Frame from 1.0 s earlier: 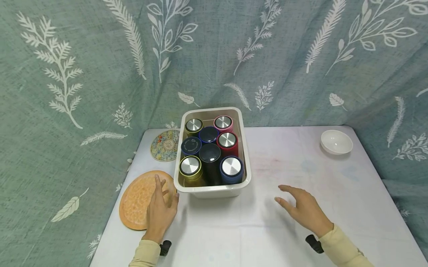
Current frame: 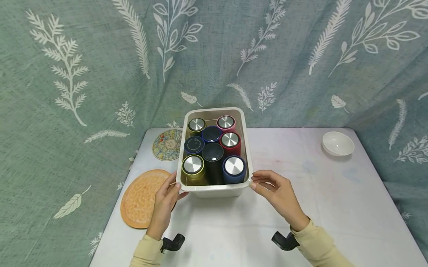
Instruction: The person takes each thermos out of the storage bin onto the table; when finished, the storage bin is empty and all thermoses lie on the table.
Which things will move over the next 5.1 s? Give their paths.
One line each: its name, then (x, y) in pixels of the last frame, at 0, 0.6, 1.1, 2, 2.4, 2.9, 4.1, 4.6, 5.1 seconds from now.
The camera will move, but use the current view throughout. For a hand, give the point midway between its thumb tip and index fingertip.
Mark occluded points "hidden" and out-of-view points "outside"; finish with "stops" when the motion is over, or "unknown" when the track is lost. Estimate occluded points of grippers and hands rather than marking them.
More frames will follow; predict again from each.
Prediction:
navy blue thermos with silver cap: (233, 171) (233, 171) (233, 171) (232, 169) (232, 169) (232, 169) (234, 166) (236, 163) (241, 159)
right hand: (244, 180) (236, 175) (229, 168) (224, 166) (223, 165) (223, 165) (225, 162) (228, 158) (233, 154)

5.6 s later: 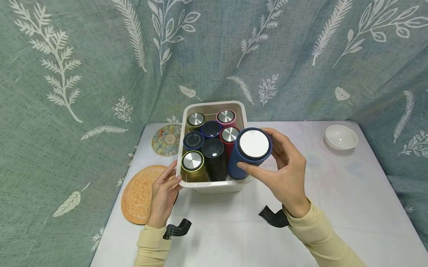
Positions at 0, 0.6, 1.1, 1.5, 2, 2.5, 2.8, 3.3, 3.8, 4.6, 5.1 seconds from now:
navy blue thermos with silver cap: (249, 154) (263, 151) (271, 150) (280, 150) (302, 148) (307, 151) (311, 150) (311, 143) (314, 132) (314, 130) (315, 128)
right hand: (243, 149) (258, 144) (270, 140) (284, 136) (307, 129) (309, 133) (313, 131) (310, 126) (312, 115) (316, 110) (316, 108)

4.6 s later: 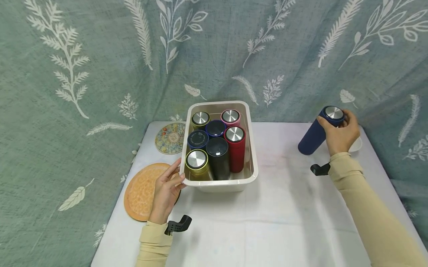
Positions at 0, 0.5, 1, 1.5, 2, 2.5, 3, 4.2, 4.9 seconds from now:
right hand: (321, 111) (321, 110) (321, 109) (322, 111) (322, 113) (327, 112) (324, 109) (278, 127) (251, 139)

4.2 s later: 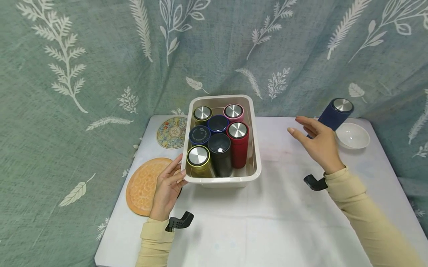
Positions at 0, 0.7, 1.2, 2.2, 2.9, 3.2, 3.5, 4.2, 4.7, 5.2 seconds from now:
right hand: (284, 123) (255, 136) (245, 136) (235, 132) (230, 132) (229, 132) (228, 133) (227, 134) (229, 136) (233, 136)

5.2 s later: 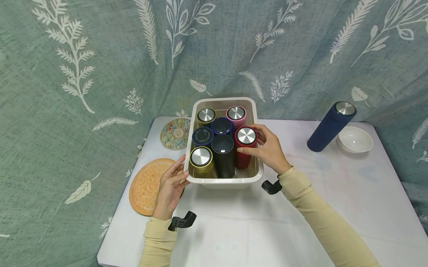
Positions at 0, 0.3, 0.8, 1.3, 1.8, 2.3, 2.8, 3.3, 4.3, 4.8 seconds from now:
red thermos with silver cap: (245, 147) (245, 147) (246, 143) (250, 139) (256, 133) (262, 130) (272, 128) (284, 127) (294, 133) (296, 135)
right hand: (236, 138) (237, 136) (238, 133) (243, 128) (254, 121) (263, 119) (271, 114) (290, 108) (290, 113) (293, 114)

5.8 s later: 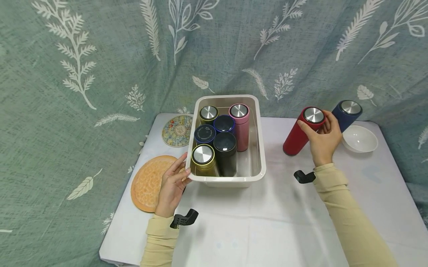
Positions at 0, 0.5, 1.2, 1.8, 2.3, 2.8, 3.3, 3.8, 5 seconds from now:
right hand: (302, 116) (301, 115) (302, 112) (303, 111) (305, 111) (310, 107) (297, 111) (274, 124) (230, 145)

